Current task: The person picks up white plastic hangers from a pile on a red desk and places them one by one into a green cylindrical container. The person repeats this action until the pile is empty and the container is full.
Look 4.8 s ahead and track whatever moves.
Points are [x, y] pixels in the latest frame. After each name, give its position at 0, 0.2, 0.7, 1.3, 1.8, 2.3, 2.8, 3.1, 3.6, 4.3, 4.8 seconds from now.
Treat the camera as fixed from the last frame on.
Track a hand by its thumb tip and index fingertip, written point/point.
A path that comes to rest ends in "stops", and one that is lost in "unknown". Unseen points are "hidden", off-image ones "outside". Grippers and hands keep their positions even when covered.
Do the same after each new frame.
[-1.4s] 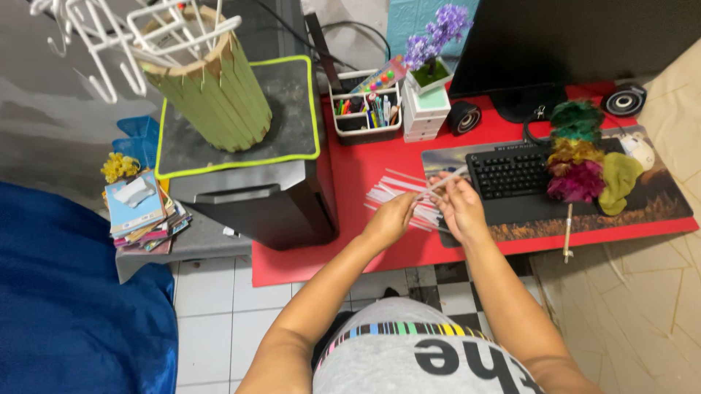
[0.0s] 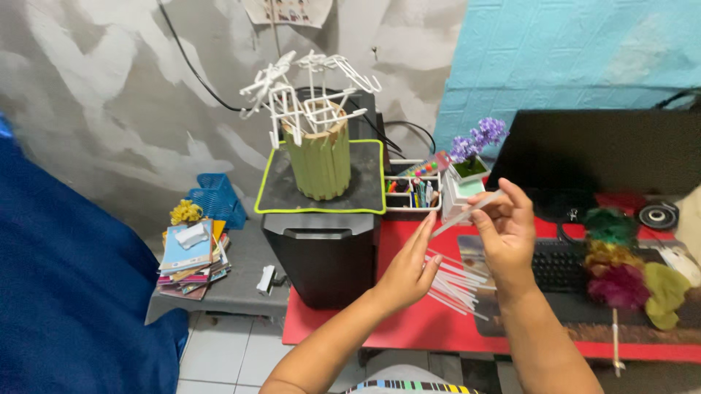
white plastic stick: [468, 212] [466, 179] [342, 116] [285, 103] hidden hidden hidden hidden hidden hidden hidden
left hand: [439, 259]/[431, 217] [416, 238]/[403, 190] [315, 185]/[290, 135] [296, 171]/[274, 122] [296, 171]/[272, 121] [297, 168]/[270, 120] [307, 176]/[280, 129] [333, 191]/[295, 150] [442, 240]/[435, 197] [430, 306]/[437, 280] [431, 316]/[437, 291]
right hand: [474, 213]/[500, 181] [474, 183]/[522, 152] [372, 122]/[408, 99] [295, 103]/[282, 68] [272, 80]/[256, 27] [272, 84]/[262, 61] [297, 132]/[273, 94] [342, 159]/[328, 125] [455, 219]/[455, 192] [468, 303]/[467, 292] [467, 303]/[471, 295]

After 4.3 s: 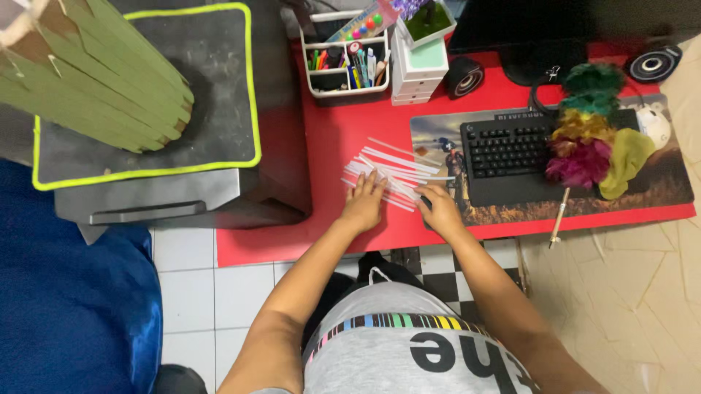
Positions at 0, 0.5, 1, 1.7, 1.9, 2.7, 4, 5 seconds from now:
white plastic stick: [391, 180] [391, 180] [391, 180] [403, 183] [409, 168] [295, 166] outside hidden
left hand: [376, 208]/[384, 178] [380, 215]/[387, 187] [376, 206]/[386, 175] [387, 186]/[380, 172] [392, 177]/[385, 176] [330, 183]/[323, 148] [95, 135]/outside [122, 143]/outside
right hand: [417, 202]/[416, 189] [418, 199]/[421, 191] [417, 187]/[421, 184] [429, 203]/[431, 198] [438, 171]/[440, 156] [348, 125]/[366, 67] outside outside

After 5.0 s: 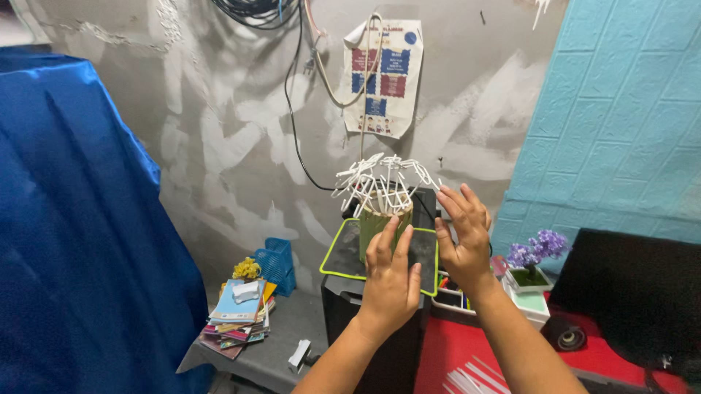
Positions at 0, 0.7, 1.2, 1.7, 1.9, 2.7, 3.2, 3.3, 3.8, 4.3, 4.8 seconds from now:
white plastic stick: hidden hidden hidden hidden hidden [516, 384] [511, 360] [500, 351] [401, 309] [295, 264] [292, 207]
left hand: [419, 268]/[409, 227] [535, 381]/[523, 329] outside/[497, 374] outside outside [488, 384]/[492, 376] [493, 387]/[503, 359] [482, 382]/[488, 352] [396, 336]/[396, 308] [306, 266]/[275, 237] [303, 213]/[230, 191]
right hand: [437, 222]/[439, 198] [527, 356]/[534, 326] outside outside outside [529, 386]/[535, 376] [516, 361]/[529, 340] [507, 353]/[517, 329] [412, 318]/[419, 292] [362, 247]/[351, 220] [374, 224]/[373, 208]

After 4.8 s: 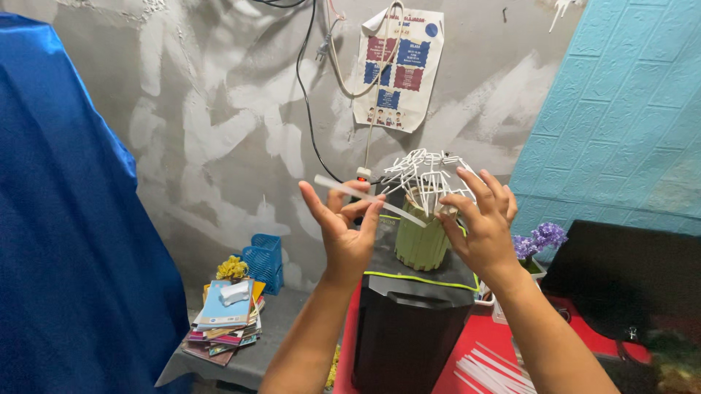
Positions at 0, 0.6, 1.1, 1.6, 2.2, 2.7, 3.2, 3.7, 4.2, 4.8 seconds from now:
white plastic stick: [370, 200] [394, 176] hidden hidden hidden hidden hidden hidden hidden hidden
white plastic stick: hidden hidden hidden hidden hidden hidden hidden [520, 387] [520, 387] [543, 353]
left hand: [378, 207]/[302, 182] [405, 184]/[376, 148] [408, 181]/[397, 152] [413, 195]/[421, 181] [407, 218]/[401, 182] [433, 279]/[427, 243] [538, 364]/[541, 321] [512, 378]/[511, 352] outside/[487, 393] [526, 371]/[531, 357]
right hand: [441, 218]/[444, 202] [438, 215]/[442, 198] [440, 212]/[443, 196] [437, 216]/[439, 195] [432, 231]/[435, 202] [446, 281]/[449, 251] [530, 346]/[529, 319] [534, 392]/[531, 368] outside [551, 350]/[556, 335]

